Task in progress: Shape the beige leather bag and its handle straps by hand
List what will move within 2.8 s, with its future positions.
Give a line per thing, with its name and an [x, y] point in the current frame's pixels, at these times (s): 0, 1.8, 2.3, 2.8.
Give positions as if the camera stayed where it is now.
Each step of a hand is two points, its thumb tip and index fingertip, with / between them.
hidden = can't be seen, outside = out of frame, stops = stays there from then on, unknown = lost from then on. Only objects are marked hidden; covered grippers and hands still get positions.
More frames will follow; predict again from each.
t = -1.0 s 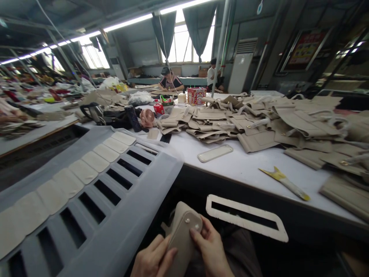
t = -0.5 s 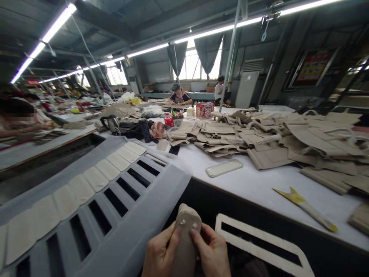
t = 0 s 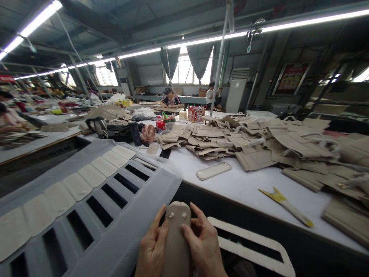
right hand: [184, 224]/[188, 205] outside [218, 195]/[215, 197] [206, 151]/[208, 150]

